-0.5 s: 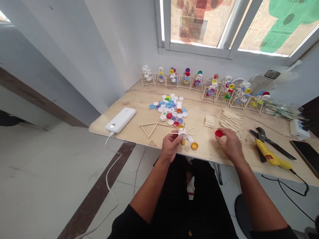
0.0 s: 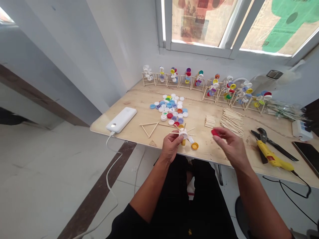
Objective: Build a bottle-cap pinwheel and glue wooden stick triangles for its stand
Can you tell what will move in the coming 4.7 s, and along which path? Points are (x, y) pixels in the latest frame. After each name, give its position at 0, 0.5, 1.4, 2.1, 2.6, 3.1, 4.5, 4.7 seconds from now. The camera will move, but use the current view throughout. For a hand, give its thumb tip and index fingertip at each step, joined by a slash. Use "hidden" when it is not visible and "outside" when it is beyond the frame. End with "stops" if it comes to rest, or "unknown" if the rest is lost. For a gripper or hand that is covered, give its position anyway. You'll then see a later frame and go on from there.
bottle-cap pinwheel with stick spokes: (183, 133) (183, 134) (185, 135) (188, 138) (194, 144) (193, 143) (189, 138) (188, 138)
red bottle cap: (215, 132) (197, 134) (196, 137) (198, 143) (202, 157) (198, 155) (194, 148) (195, 148)
left hand: (183, 137)/(180, 133) (184, 137)/(181, 133) (185, 138)/(184, 134) (188, 140)/(187, 137) (196, 151)/(195, 137) (192, 149)/(190, 139) (189, 140)/(185, 134) (189, 139)/(185, 134)
right hand: (215, 136)/(214, 129) (196, 138)/(195, 131) (194, 140)/(193, 134) (202, 137)/(199, 132) (195, 147)/(193, 142) (195, 143)/(193, 141) (240, 145)/(237, 139) (277, 157)/(274, 149)

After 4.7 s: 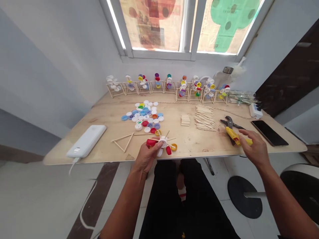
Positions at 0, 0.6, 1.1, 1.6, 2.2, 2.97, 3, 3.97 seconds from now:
yellow hot glue gun: (236, 137) (236, 137) (241, 133) (191, 151) (187, 153) (188, 153) (188, 153) hidden
right hand: (239, 137)/(237, 131) (239, 144)/(236, 135) (231, 137)/(231, 136) (186, 158)/(184, 155) (182, 159)/(182, 158) stops

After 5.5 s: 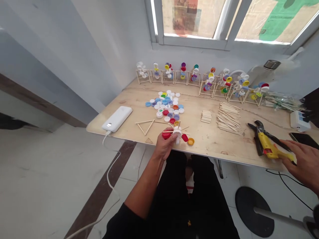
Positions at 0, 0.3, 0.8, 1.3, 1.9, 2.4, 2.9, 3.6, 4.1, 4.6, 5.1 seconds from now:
amber bottle cap: (191, 141) (191, 141) (191, 140) (194, 135) (189, 133) stops
right hand: (276, 153)/(277, 141) (223, 149)/(221, 140) (190, 143)/(191, 138) (195, 139)/(194, 130) (189, 138)/(190, 131) (189, 138)/(190, 133) (196, 138)/(195, 131) (192, 169)/(187, 173) unknown

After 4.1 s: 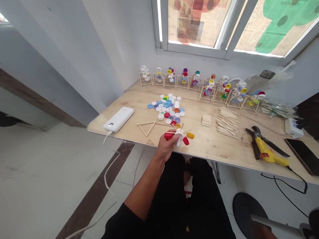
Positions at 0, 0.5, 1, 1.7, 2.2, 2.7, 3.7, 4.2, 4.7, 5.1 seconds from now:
bottle-cap pinwheel with stick spokes: (179, 134) (180, 134) (180, 135) (184, 137) (192, 152) (190, 147) (183, 134) (169, 129) (164, 128) (163, 133)
red bottle cap: (186, 141) (187, 141) (186, 141) (189, 145) (193, 163) (189, 158) (184, 143) (174, 138) (170, 136) (169, 141)
amber bottle cap: (190, 135) (192, 135) (191, 136) (195, 140) hidden hidden (193, 140) (180, 134) (176, 132) (175, 136)
left hand: (179, 137)/(176, 131) (179, 137)/(176, 132) (179, 137)/(176, 133) (184, 141)/(180, 134) (193, 159)/(192, 150) (189, 153)/(189, 144) (181, 137)/(181, 132) (168, 131)/(168, 128) (162, 129)/(162, 127) (161, 133)/(162, 131)

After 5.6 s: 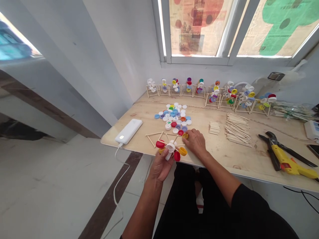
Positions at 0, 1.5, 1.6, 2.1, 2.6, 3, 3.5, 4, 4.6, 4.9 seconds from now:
bottle-cap pinwheel with stick spokes: (170, 147) (197, 151) (198, 151) (197, 150) (194, 148) (191, 146) (188, 145) stops
red bottle cap: (177, 156) (194, 162) (194, 161) (193, 160) (189, 158) (188, 155) (185, 155) stops
amber bottle cap: (182, 151) (203, 163) (203, 163) (202, 162) (197, 159) (195, 156) (192, 154) stops
amber bottle cap: (186, 135) (196, 144) stops
yellow hot glue gun: (288, 163) (288, 163) (288, 163) (288, 163) (288, 163) (288, 163) (284, 161) (301, 160) (220, 164) (219, 164)
left hand: (169, 149)/(170, 144) (197, 155)/(197, 148) (197, 154)/(197, 148) (197, 153)/(196, 147) (194, 151)/(192, 146) (189, 149)/(187, 146) (188, 147)/(186, 144) (185, 147)/(183, 143) (185, 150)/(182, 144) (186, 150)/(183, 145)
right hand: (184, 138)/(186, 134) (201, 153)/(200, 150) (201, 153)/(200, 149) (201, 153)/(201, 148) (202, 152)/(201, 144) (278, 163)/(277, 154) (293, 171)/(285, 157) (283, 167)/(283, 160) (213, 170)/(210, 171) (212, 170)/(209, 173)

